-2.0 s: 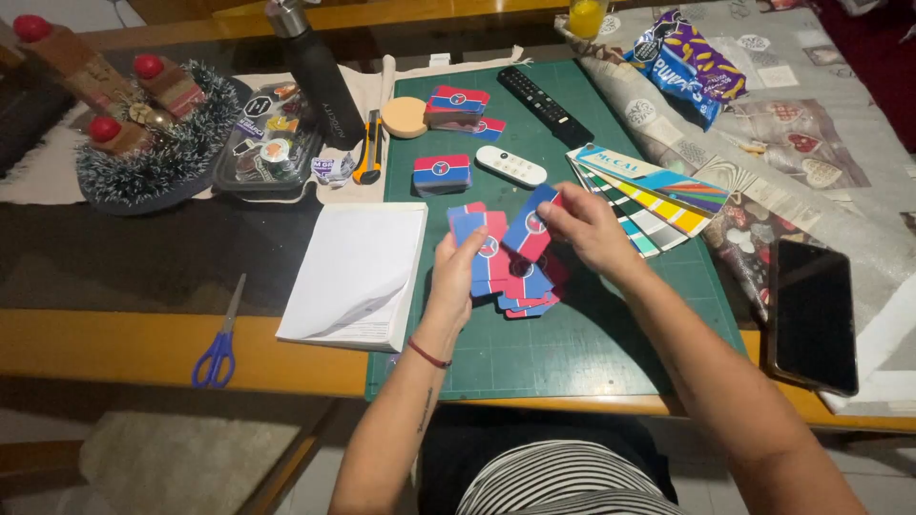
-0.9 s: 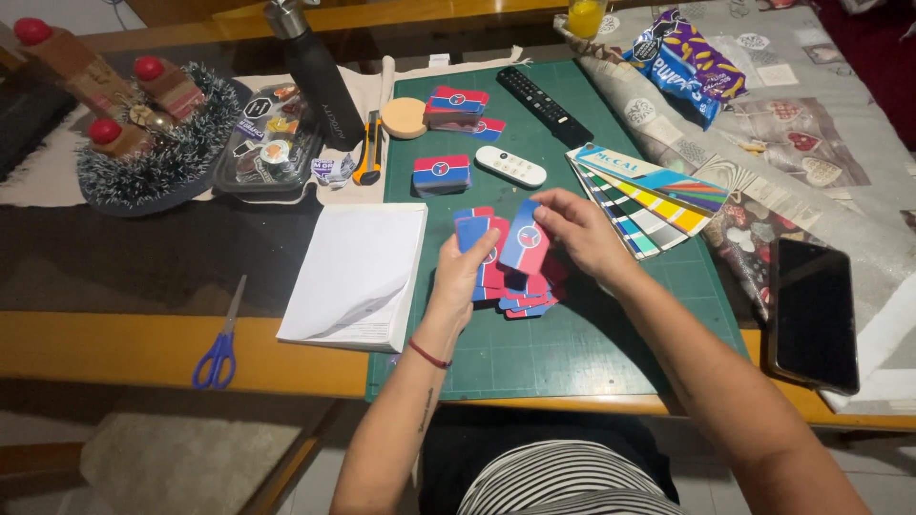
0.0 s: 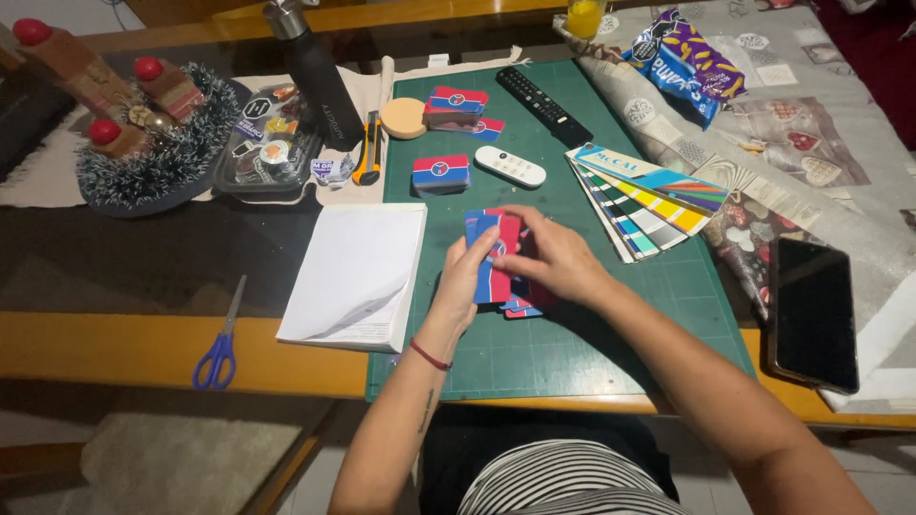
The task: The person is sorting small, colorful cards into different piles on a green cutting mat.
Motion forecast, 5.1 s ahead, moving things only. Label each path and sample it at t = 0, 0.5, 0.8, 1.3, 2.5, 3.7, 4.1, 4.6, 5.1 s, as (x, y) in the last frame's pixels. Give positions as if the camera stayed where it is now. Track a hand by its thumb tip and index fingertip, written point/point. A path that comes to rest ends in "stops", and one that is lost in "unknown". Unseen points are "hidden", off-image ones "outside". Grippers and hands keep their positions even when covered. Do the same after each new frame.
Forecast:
deck of red and blue cards: (492, 253) (488, 252) (477, 250) (492, 257) (482, 258) (500, 246) (476, 241) (479, 238) (493, 247)
red and blue card: hidden (530, 213) (527, 263) hidden hidden hidden hidden hidden hidden
red and blue card: hidden hidden hidden hidden hidden hidden (529, 239) (527, 270) hidden
left hand: (500, 227)/(501, 235) (499, 229)/(499, 231) (486, 224)/(488, 220) (518, 245)/(509, 237) (482, 229)/(491, 232) (520, 246)/(509, 238) (477, 222)/(484, 232) (484, 224)/(490, 229) (516, 244)/(500, 234)
right hand: (496, 267)/(503, 211) (535, 207)/(540, 186) (531, 251)/(529, 227) (511, 240)/(519, 243) (485, 310)/(482, 211) (509, 240)/(528, 231) (529, 218)/(517, 205) (524, 251)/(532, 226) (518, 231)/(520, 236)

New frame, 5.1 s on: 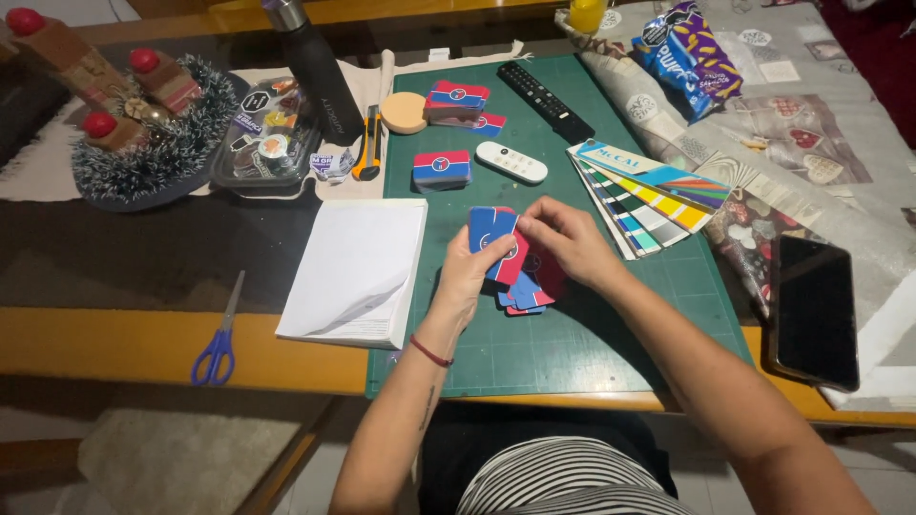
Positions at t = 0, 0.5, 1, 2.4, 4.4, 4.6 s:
deck of red and blue cards: (494, 243) (474, 242) (486, 245) stops
red and blue card: (505, 249) (525, 273) stops
left hand: (517, 240)/(501, 230) (471, 218)/(482, 227) (489, 229)/(490, 229) (488, 231)/(491, 224) stops
right hand: (519, 227)/(521, 232) (519, 254)/(530, 242) (549, 220)/(554, 205) (754, 145)/(755, 144) outside (558, 380)/(545, 385)

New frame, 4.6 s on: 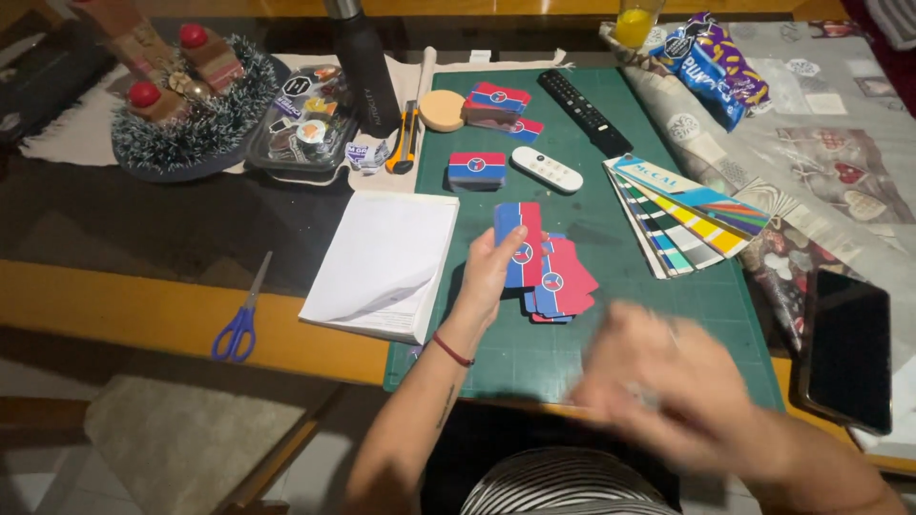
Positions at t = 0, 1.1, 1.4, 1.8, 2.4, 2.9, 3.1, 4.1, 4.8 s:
deck of red and blue cards: (520, 246) (504, 244) (501, 246) (531, 250) (527, 245) (512, 242) (527, 252) (529, 253) (514, 242)
red and blue card: hidden (564, 235) (554, 275) hidden hidden hidden hidden hidden hidden
red and blue card: hidden hidden hidden hidden (543, 242) (554, 260) hidden hidden hidden
left hand: (523, 231)/(530, 230) (518, 223)/(515, 226) (503, 223)/(511, 229) (544, 245)/(538, 239) (533, 233)/(530, 232) (522, 230)/(520, 227) (548, 249)/(534, 239) (548, 247)/(538, 241) (521, 227)/(524, 229)
right hand: (607, 396)/(588, 399) (569, 216)/(572, 210) (560, 252)/(572, 238) (548, 240)/(562, 243) (550, 242)/(553, 228) (564, 253)/(578, 237) (552, 234)/(562, 235) (547, 242)/(558, 241) (559, 237)/(564, 222)

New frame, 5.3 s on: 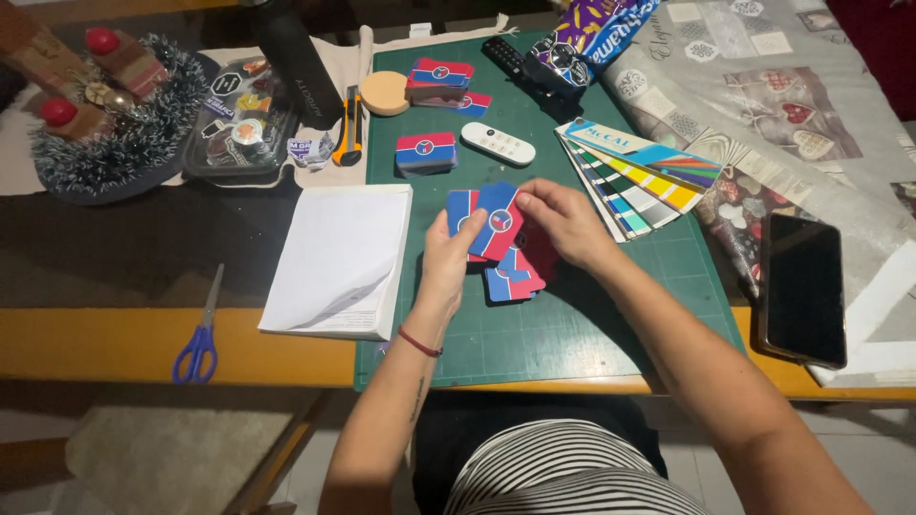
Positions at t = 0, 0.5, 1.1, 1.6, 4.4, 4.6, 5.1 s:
red and blue card: (498, 220) (512, 220) (524, 229) hidden hidden hidden hidden
left hand: (490, 214)/(482, 209) (487, 215)/(480, 210) (462, 206)/(454, 197) (472, 215)/(469, 214) (475, 214)/(476, 207) (473, 213)/(469, 204) (463, 206)/(461, 203)
right hand: (516, 201)/(508, 205) (527, 198)/(509, 187) (521, 204)/(517, 195) (392, 143)/(389, 138) (606, 11)/(624, 1) (514, 130)/(523, 111) (490, 201)/(495, 206)

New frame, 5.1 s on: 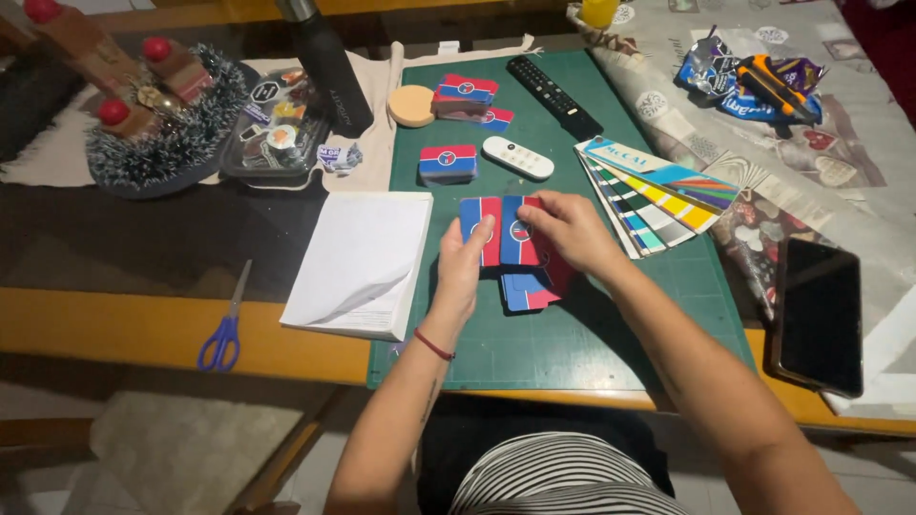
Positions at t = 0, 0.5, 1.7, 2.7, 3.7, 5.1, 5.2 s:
red and blue card: (520, 230) (527, 257) hidden hidden hidden hidden hidden
right hand: (518, 216)/(523, 221) (525, 239)/(532, 216) (519, 247)/(531, 234) (522, 234)/(520, 229) (531, 214)/(525, 208) (530, 207)/(521, 200) (527, 218)/(520, 214)

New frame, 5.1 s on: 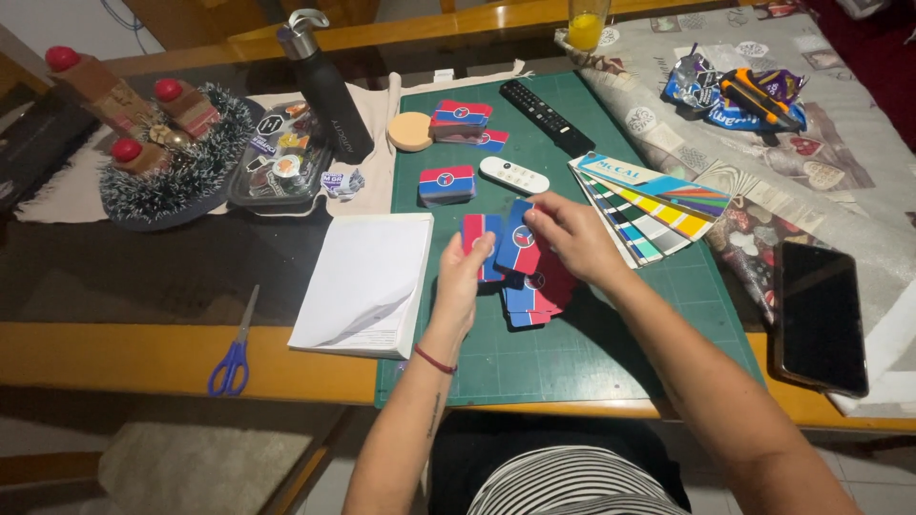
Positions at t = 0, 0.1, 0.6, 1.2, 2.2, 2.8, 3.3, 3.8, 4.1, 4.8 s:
deck of red and blue cards: (481, 248) (474, 245) (487, 245) (472, 247) (486, 249) (500, 254) (509, 260) (479, 241) (494, 253) (486, 246)
red and blue card: (522, 236) (524, 247) (531, 277) hidden hidden hidden hidden hidden hidden hidden
red and blue card: hidden hidden hidden (524, 237) (509, 300) stops
red and blue card: hidden hidden hidden hidden (525, 235) (530, 278) hidden hidden hidden hidden
red and blue card: hidden hidden hidden hidden hidden hidden (526, 259) (534, 274) stops
red and blue card: hidden hidden hidden hidden hidden hidden hidden hidden (509, 251) (551, 243)
left hand: (492, 233)/(491, 228) (477, 229)/(479, 230) (490, 235)/(495, 232) (475, 231)/(477, 229) (488, 236)/(489, 229) (497, 243)/(501, 241) (488, 237)/(496, 229) (471, 233)/(475, 235) (499, 239)/(490, 247) (478, 239)/(457, 211)
right hand: (526, 219)/(517, 214) (524, 231)/(517, 227) (514, 234)/(520, 232) (526, 222)/(521, 213) (530, 219)/(526, 217) (511, 236)/(523, 233) (529, 239)/(529, 249) (533, 261)/(541, 253) (518, 236)/(532, 228) (551, 225)/(545, 225)

